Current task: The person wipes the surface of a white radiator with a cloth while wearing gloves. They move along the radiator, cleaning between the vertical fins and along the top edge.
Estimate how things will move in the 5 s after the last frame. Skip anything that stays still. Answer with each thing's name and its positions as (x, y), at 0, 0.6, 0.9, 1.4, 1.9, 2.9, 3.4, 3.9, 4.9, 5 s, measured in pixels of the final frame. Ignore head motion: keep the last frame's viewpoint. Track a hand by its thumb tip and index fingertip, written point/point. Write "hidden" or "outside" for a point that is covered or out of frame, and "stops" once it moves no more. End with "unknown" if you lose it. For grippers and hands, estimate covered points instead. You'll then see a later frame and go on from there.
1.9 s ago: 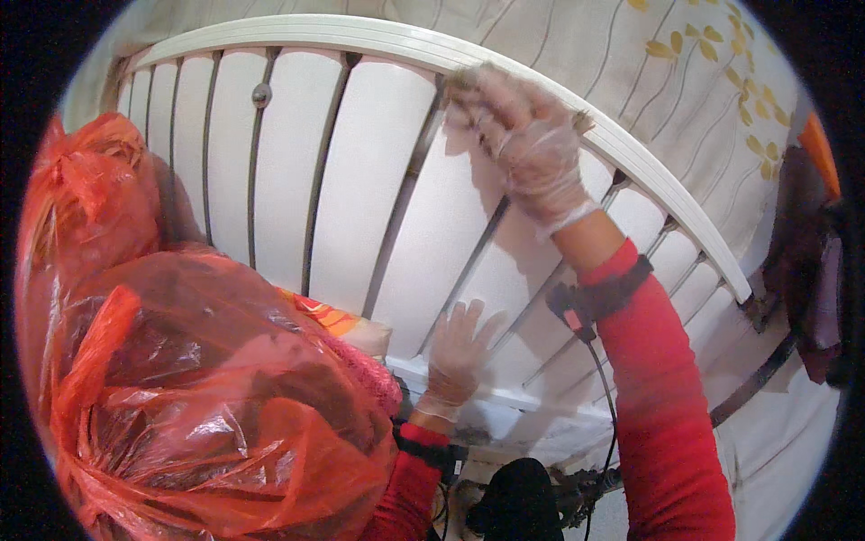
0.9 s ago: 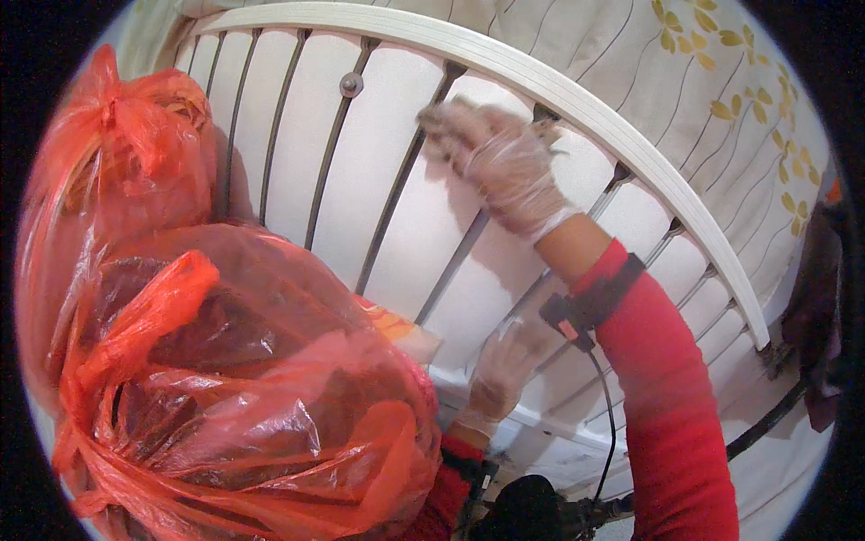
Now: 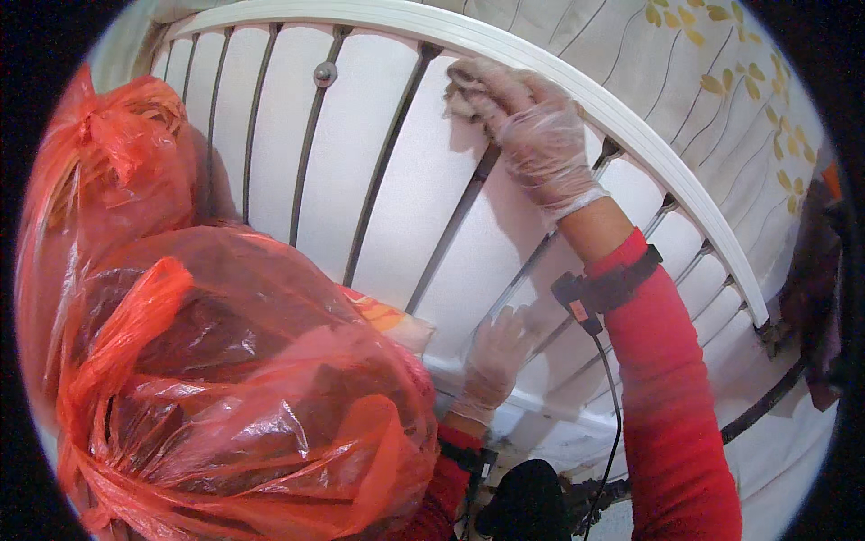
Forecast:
crumpled beige cleaning cloth: (466, 92) (539, 123) (481, 254) (481, 293) (454, 218) (537, 246) (523, 309) (605, 230) (620, 262) (653, 214)
left hand: (521, 349)/(533, 329) (517, 351)/(535, 324) (516, 354)/(529, 324) (517, 357)/(532, 335) (521, 357)/(534, 326) (485, 341)/(476, 302) (470, 335)/(459, 302) (472, 341)/(461, 303) stops
right hand: (460, 119)/(446, 88) (544, 154)/(535, 121) (498, 260)/(477, 232) (493, 311)/(474, 280) (458, 243)/(445, 215) (542, 268)/(541, 236) (527, 333)/(514, 311) (603, 251)/(613, 225) (626, 283)/(623, 261) (652, 241)/(656, 215)

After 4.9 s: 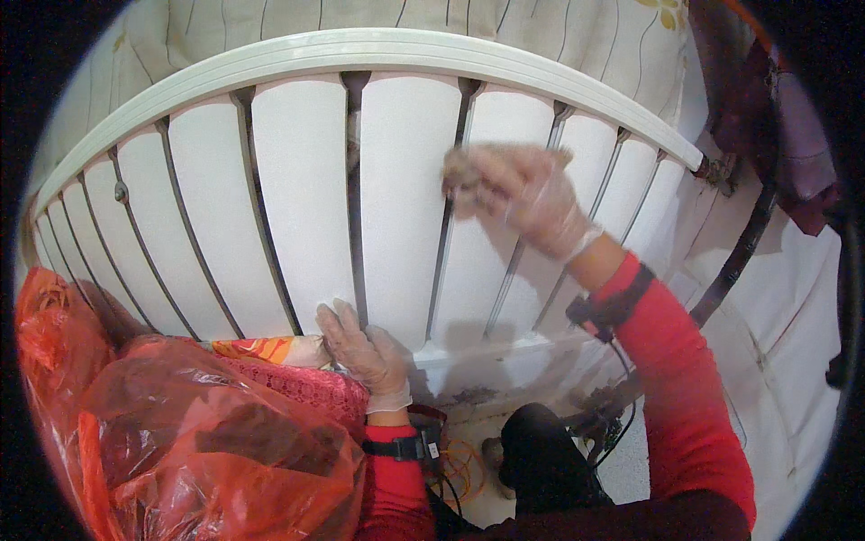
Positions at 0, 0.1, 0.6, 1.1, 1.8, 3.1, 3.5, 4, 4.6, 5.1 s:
crumpled beige cleaning cloth: (465, 181) (475, 110) (459, 188) (474, 226) (515, 181) (474, 166) (436, 320) (431, 159) (414, 352) (544, 136)
left hand: (372, 332)/(340, 303) (371, 332)/(339, 304) (369, 332)/(338, 304) (369, 333)/(339, 304) (368, 331)/(337, 306) (373, 331)/(339, 301) (371, 331)/(341, 301) (360, 332)/(329, 306) (344, 337)/(314, 316) (353, 334)/(323, 311)
right hand: (487, 199)/(465, 178) (493, 139)/(478, 109) (479, 201)/(461, 168) (490, 242)/(484, 228) (532, 196)/(521, 184) (484, 196)/(474, 163) (449, 338)/(435, 316) (455, 193)/(441, 171) (408, 363)/(390, 352) (562, 182)/(553, 153)

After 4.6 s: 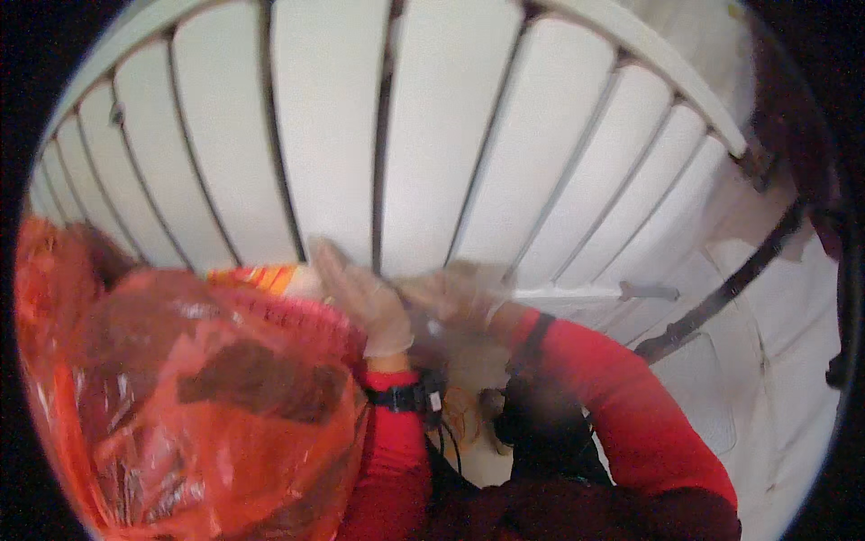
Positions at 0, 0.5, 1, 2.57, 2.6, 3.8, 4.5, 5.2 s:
crumpled beige cleaning cloth: (426, 289) (597, 80) (560, 184) (624, 171) (621, 176) (581, 181) (559, 293) (429, 293)
left hand: (353, 267)/(322, 243) (363, 264)/(332, 237) (406, 262)/(387, 228) (406, 264)/(386, 229) (406, 264)/(387, 228) (406, 262)/(391, 228) (409, 260)/(399, 226) (386, 258)/(375, 232)
right hand: (418, 301)/(400, 287) (610, 130)/(605, 98) (569, 210)/(565, 193) (607, 189)/(622, 159) (603, 193)/(618, 164) (575, 210)/(579, 187) (563, 312)/(556, 297) (436, 314)/(436, 304)

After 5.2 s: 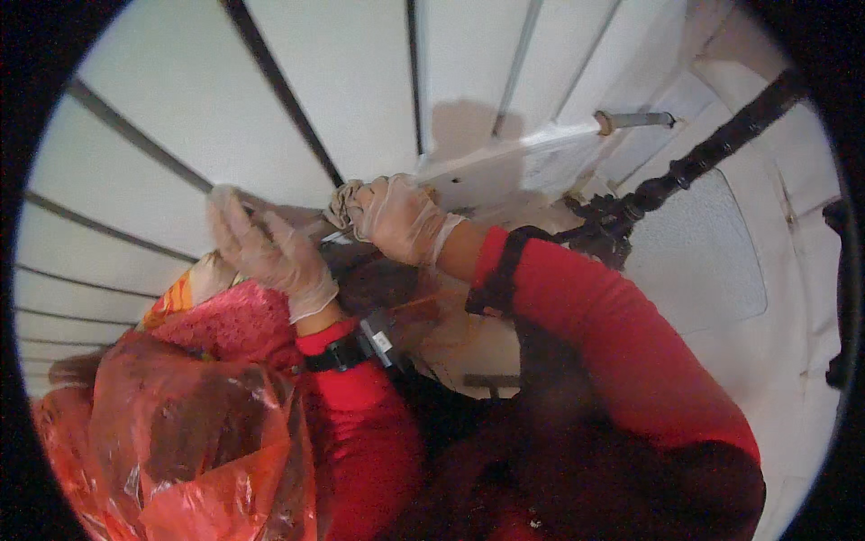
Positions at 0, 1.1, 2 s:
crumpled beige cleaning cloth: (349, 207) (566, 137) hidden
left hand: (264, 208)/(236, 191) (271, 213)/(229, 193) (276, 223)/(242, 194)
right hand: (365, 227)/(362, 214) (581, 155)/(571, 141) unknown

